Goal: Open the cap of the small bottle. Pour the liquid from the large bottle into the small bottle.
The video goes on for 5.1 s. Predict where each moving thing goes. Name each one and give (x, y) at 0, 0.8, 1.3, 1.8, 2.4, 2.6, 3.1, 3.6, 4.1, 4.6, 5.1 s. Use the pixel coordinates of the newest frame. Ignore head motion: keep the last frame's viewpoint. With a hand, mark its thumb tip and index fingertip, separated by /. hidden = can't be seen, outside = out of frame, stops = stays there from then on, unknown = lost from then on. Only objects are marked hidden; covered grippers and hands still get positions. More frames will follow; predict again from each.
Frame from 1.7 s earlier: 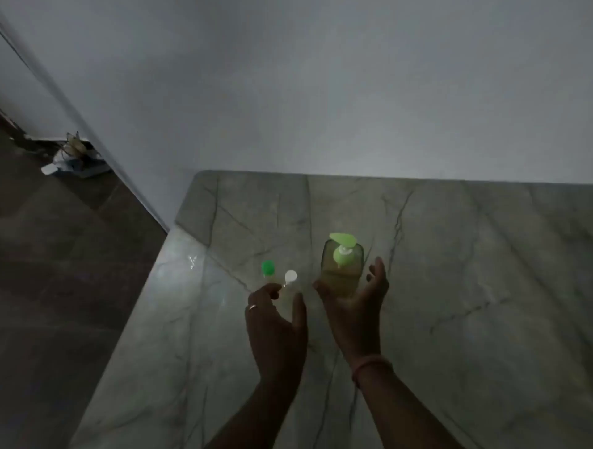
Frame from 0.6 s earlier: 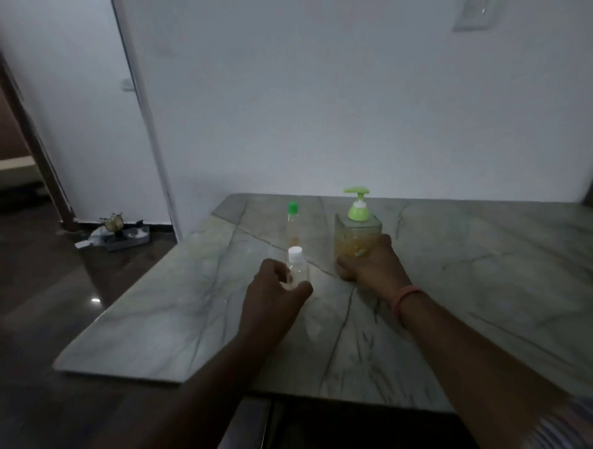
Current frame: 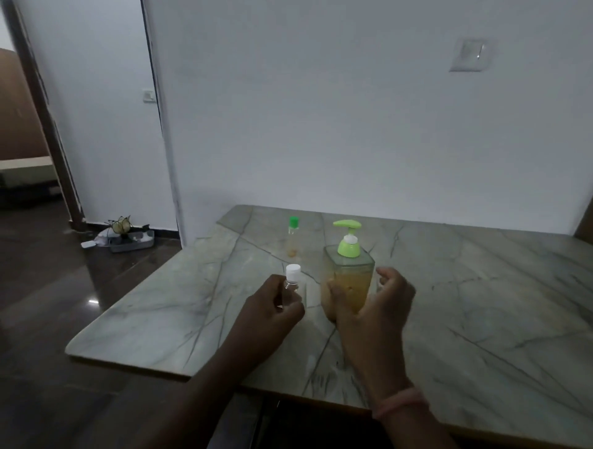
small clear plastic bottle: (293, 294) (276, 301) (268, 295) (261, 287) (233, 281) (235, 281) (237, 279) (311, 239) (313, 245) (296, 235) (295, 238)
small white bottle cap: (293, 272) (284, 281) (272, 272) (265, 264) (269, 273) (267, 273) (262, 274) hidden hidden hidden hidden
large soap bottle with green pump: (347, 280) (322, 264) (322, 264) (322, 264) (322, 264) (322, 264) (322, 264) (339, 273) (339, 265) (328, 267) (328, 272)
left hand: (302, 305)/(300, 294) (293, 305)/(295, 298) (286, 296)/(278, 294) (280, 287)/(273, 285) (256, 280)/(239, 272) (256, 283)/(239, 273) (259, 278)/(245, 275) (326, 245)/(327, 237) (330, 252)/(327, 232) (314, 239)/(306, 226) (296, 231)/(303, 230)
right hand: (332, 287)/(378, 267) (278, 289)/(262, 281) (266, 279)/(252, 263) (267, 262)/(251, 262) (262, 273)/(264, 257) (261, 273)/(259, 271) (283, 213)/(283, 219) (355, 198)/(339, 223) (330, 187)/(324, 215) (313, 192)/(317, 219) (304, 208)/(322, 223)

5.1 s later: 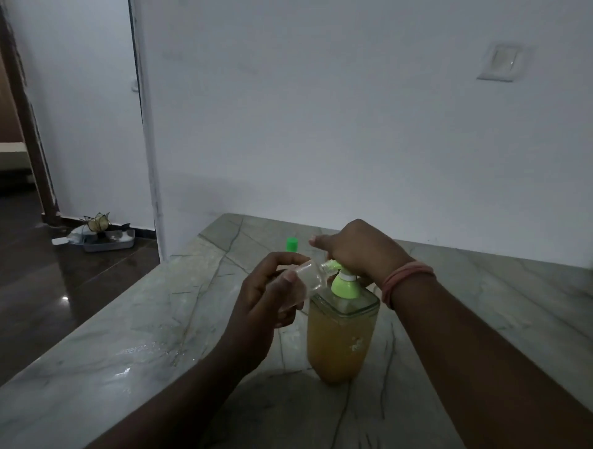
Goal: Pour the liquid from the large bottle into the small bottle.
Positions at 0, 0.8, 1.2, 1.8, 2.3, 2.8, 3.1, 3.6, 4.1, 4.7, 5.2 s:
small clear plastic bottle: (298, 283) (304, 288) (304, 287) (306, 292) stops
left hand: (301, 274)/(309, 269) (297, 282)/(314, 278) (298, 280)/(317, 279) (291, 278)/(314, 280) (272, 273)/(316, 276) (276, 276)/(314, 276) (277, 275)/(313, 276) (278, 274)/(316, 278) (279, 272)/(320, 280) (277, 275)/(314, 280) (278, 275)/(313, 280)
right hand: (309, 236)/(330, 255) (332, 234)/(340, 244) (329, 232)/(341, 240) (343, 237)/(341, 240) (330, 231)/(335, 244) (329, 226)/(341, 244) (342, 235)/(340, 246) (331, 238)/(340, 257) (333, 242)/(342, 258) (333, 241)/(343, 257) (344, 246)/(348, 259)

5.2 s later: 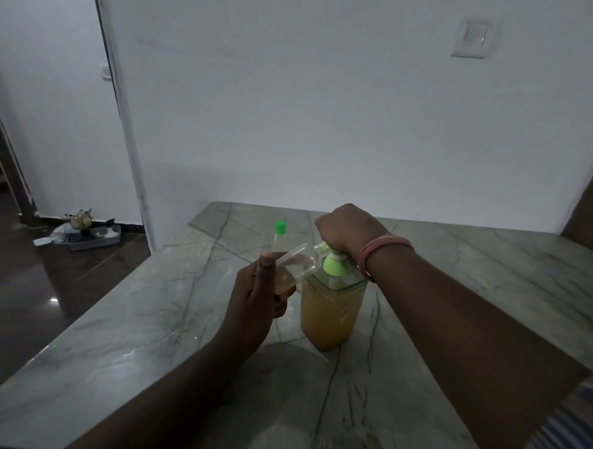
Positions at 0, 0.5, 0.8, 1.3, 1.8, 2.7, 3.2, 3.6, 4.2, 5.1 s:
right hand: (328, 224)/(332, 235) (317, 221)/(326, 234) (321, 222)/(327, 236) (317, 219)/(325, 232) (320, 220)/(328, 234) (315, 221)/(317, 236) (311, 203)/(326, 233) (322, 207)/(334, 222) (316, 201)/(330, 218) (319, 206)/(330, 222)

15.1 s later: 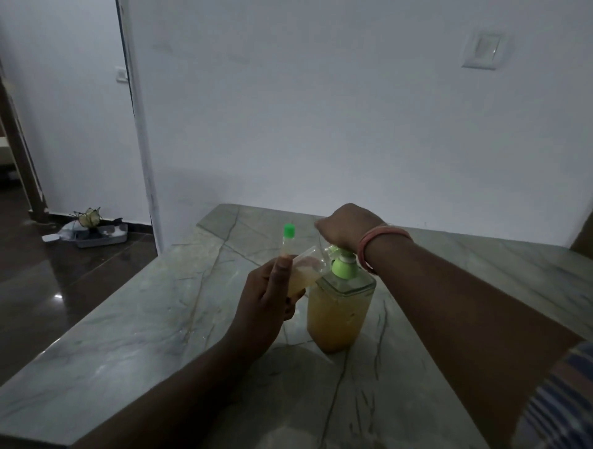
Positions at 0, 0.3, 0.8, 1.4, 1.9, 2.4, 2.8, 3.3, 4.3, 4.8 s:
left hand: (287, 252)/(311, 263) (286, 257)/(310, 264) (290, 254)/(312, 262) (295, 257)/(319, 264) stops
right hand: (322, 220)/(334, 233) (319, 213)/(334, 228) (317, 213)/(335, 229) (319, 214)/(333, 229) (316, 215)/(332, 233) (318, 206)/(331, 228) (318, 212)/(330, 231) (320, 215)/(334, 235) (329, 203)/(330, 235) (326, 216)/(340, 225)

